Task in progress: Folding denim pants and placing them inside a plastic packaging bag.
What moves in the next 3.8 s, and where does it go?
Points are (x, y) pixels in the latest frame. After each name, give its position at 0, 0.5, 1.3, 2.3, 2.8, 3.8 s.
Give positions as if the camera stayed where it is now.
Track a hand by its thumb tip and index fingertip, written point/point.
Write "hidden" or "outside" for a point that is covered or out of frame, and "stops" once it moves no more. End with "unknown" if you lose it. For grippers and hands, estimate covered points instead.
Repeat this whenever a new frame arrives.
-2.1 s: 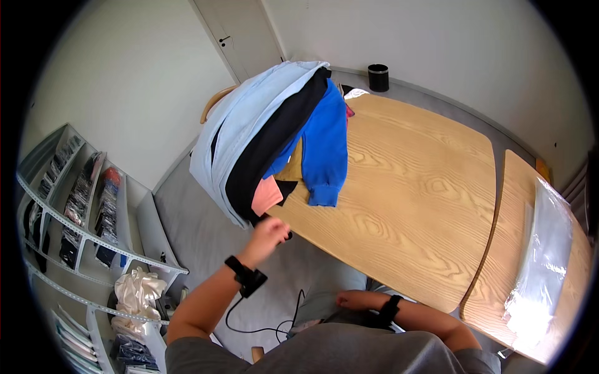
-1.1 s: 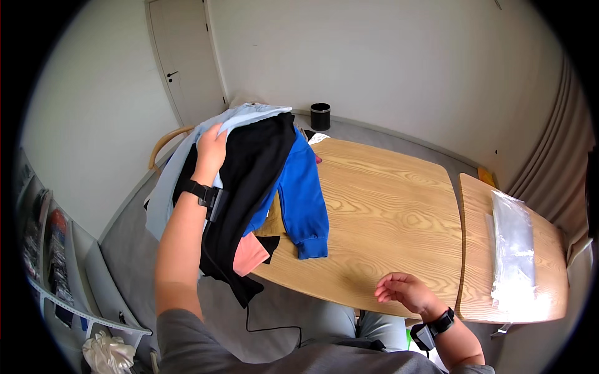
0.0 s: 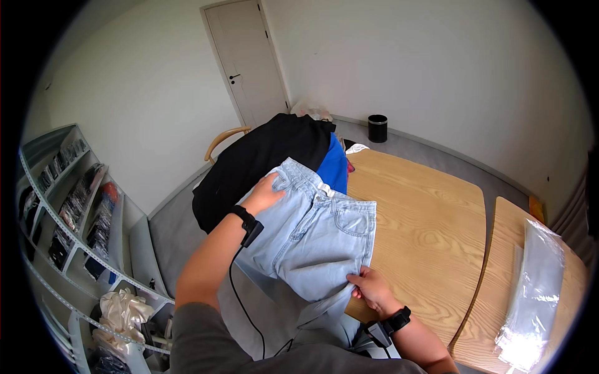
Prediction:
light blue denim jeans: (304, 238) (307, 236) (197, 238) (206, 271) (220, 256) (226, 269)
left hand: (285, 194)/(279, 175) (291, 178)/(279, 171) (139, 163)/(140, 156) (156, 231)/(158, 224) (169, 223)/(176, 224) (233, 245)/(235, 226)
right hand: (347, 275)/(348, 277) (348, 279)/(348, 282) (283, 300)/(285, 290) (284, 228)/(282, 222) (284, 206)/(277, 209) (247, 250)/(244, 242)

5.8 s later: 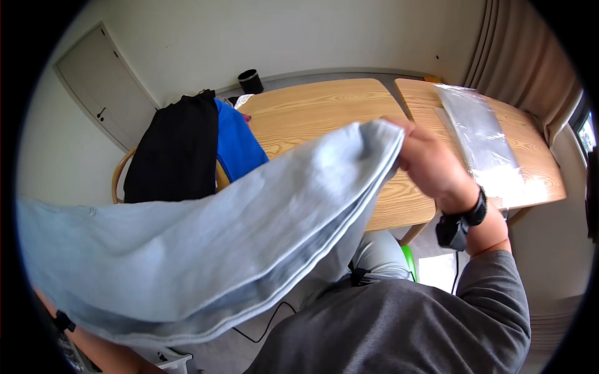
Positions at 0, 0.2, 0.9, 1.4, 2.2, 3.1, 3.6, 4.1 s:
light blue denim jeans: (220, 243) (267, 149) (274, 191) (277, 191) (281, 193) (339, 173) (381, 175) (388, 176)
stack of clear plastic bags: (479, 140) (479, 140) (479, 140) (494, 127) (519, 145) stops
left hand: (35, 200)/(37, 196) (53, 186)/(57, 183) (92, 182)/(93, 181) unknown
right hand: (380, 137)/(361, 142) (430, 76)/(417, 79) (388, 131)/(384, 106) (477, 155)/(472, 131) (468, 133)/(465, 124) (479, 130)/(475, 127) (513, 165)/(514, 167) (515, 172)/(517, 173)

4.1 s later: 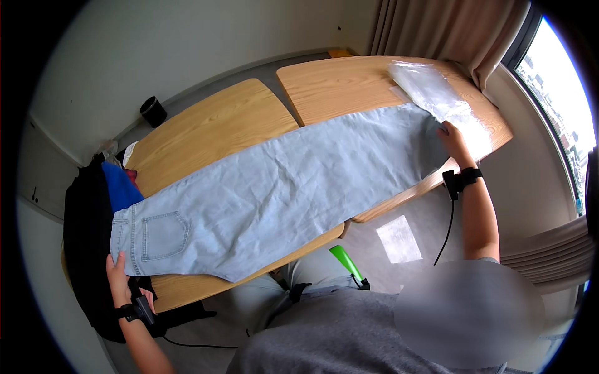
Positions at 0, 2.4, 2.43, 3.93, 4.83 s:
light blue denim jeans: (271, 196) (246, 217) (247, 216) (270, 203) (247, 213)
left hand: (120, 251)/(121, 250) (197, 277)/(189, 257) (176, 266)/(168, 249) (120, 222)/(122, 220) (233, 284)/(233, 262)
right hand: (439, 130)/(442, 130) (243, 162)/(245, 152) (250, 158)/(251, 149) (276, 150)/(276, 145) (279, 269)/(259, 248)

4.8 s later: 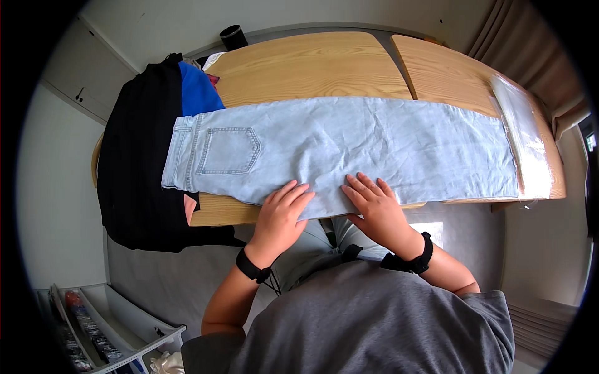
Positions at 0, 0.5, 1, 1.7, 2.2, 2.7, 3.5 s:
light blue denim jeans: (346, 150) (344, 157) (329, 159) (324, 169) (330, 170) (330, 157) (371, 146)
left hand: (300, 217)/(312, 194) (291, 223)/(295, 201) (169, 166)/(159, 168) (153, 189)/(144, 183) (281, 228)/(292, 209) (263, 206)/(262, 202) (256, 193)/(252, 199)
right hand: (353, 218)/(345, 189) (379, 206)/(369, 189) (387, 214)/(366, 192) (387, 210)/(367, 198) (390, 213)/(371, 198) (407, 188)/(408, 184) (340, 191)/(358, 189)

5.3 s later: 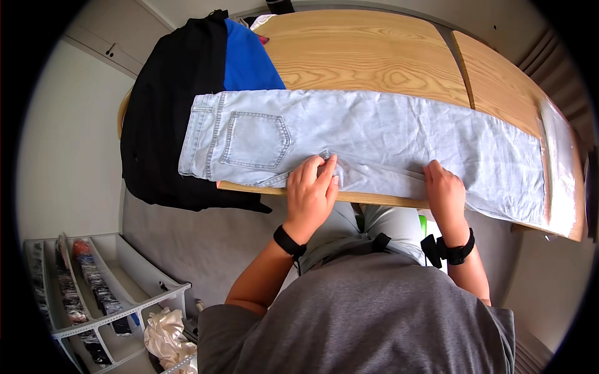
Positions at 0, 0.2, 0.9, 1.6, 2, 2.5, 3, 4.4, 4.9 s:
light blue denim jeans: (370, 140) (370, 144) (411, 149) (421, 149) (421, 151) (406, 148) (428, 153) (397, 148) (395, 148)
left hand: (333, 179)/(334, 159) (332, 179)/(334, 159) (327, 180)/(330, 159) (317, 180)/(320, 159) (317, 179)/(321, 158) (320, 179)/(322, 158) stops
right hand: (421, 167)/(431, 176) (450, 176)/(457, 187) (482, 183)/(488, 199) (531, 207)/(533, 205) (527, 180)/(527, 171) (488, 191)/(490, 171) (560, 200)/(558, 194) (464, 176)/(465, 159) (497, 161)/(497, 135)

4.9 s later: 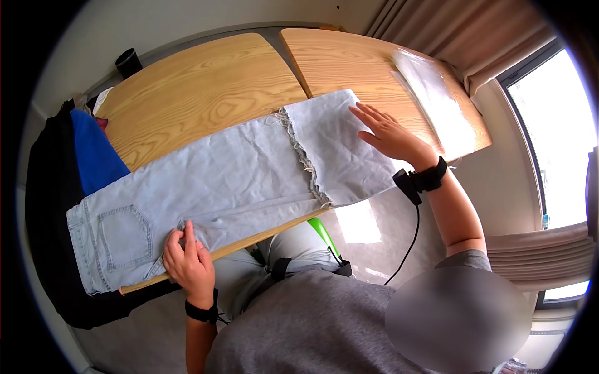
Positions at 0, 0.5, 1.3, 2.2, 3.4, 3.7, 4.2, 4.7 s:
light blue denim jeans: (243, 182) (245, 179) (267, 160) (232, 172) (222, 175) (253, 164) (262, 163) (260, 164)
left hand: (196, 243)/(187, 223) (193, 245)/(186, 225) (238, 220)/(228, 202) (241, 226)/(230, 201) (244, 219)/(234, 199) (241, 220)/(231, 201) stops
right hand: (358, 138)/(349, 113) (378, 163)/(387, 153) (398, 148)/(390, 142) (304, 200)/(280, 182) (335, 163)/(327, 144) (402, 140)/(399, 133) (349, 150)/(354, 132) (345, 148)/(354, 144)

